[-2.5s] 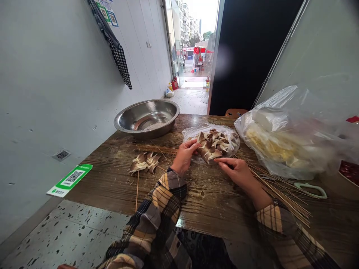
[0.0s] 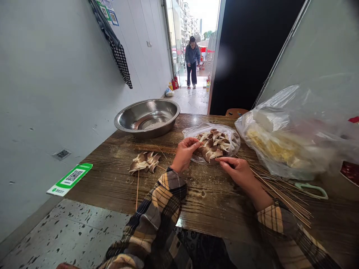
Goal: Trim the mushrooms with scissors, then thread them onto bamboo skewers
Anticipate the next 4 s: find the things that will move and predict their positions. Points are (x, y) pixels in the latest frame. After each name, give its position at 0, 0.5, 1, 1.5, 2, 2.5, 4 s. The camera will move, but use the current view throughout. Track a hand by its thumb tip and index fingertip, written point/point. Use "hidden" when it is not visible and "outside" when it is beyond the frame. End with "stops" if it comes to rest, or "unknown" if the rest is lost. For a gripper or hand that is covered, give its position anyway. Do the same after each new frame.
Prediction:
bamboo skewer with mushrooms: (213, 155) (213, 156) (212, 156) (209, 156) (210, 155) (213, 153) (221, 148)
oyster mushroom piece: (201, 144) (202, 145) (199, 144) (200, 146) (203, 147) (205, 145) (214, 140)
left hand: (202, 144)/(199, 143) (203, 144)/(204, 145) (199, 139)/(204, 142) (202, 142)/(201, 144) (204, 144)/(204, 145) (198, 139)/(203, 141) (201, 149)/(202, 150)
right hand: (221, 163)/(215, 161) (220, 163)/(215, 161) (218, 163)/(213, 161) (216, 165)/(211, 160) (217, 164)/(211, 159) (219, 161)/(214, 157) (227, 155)/(222, 151)

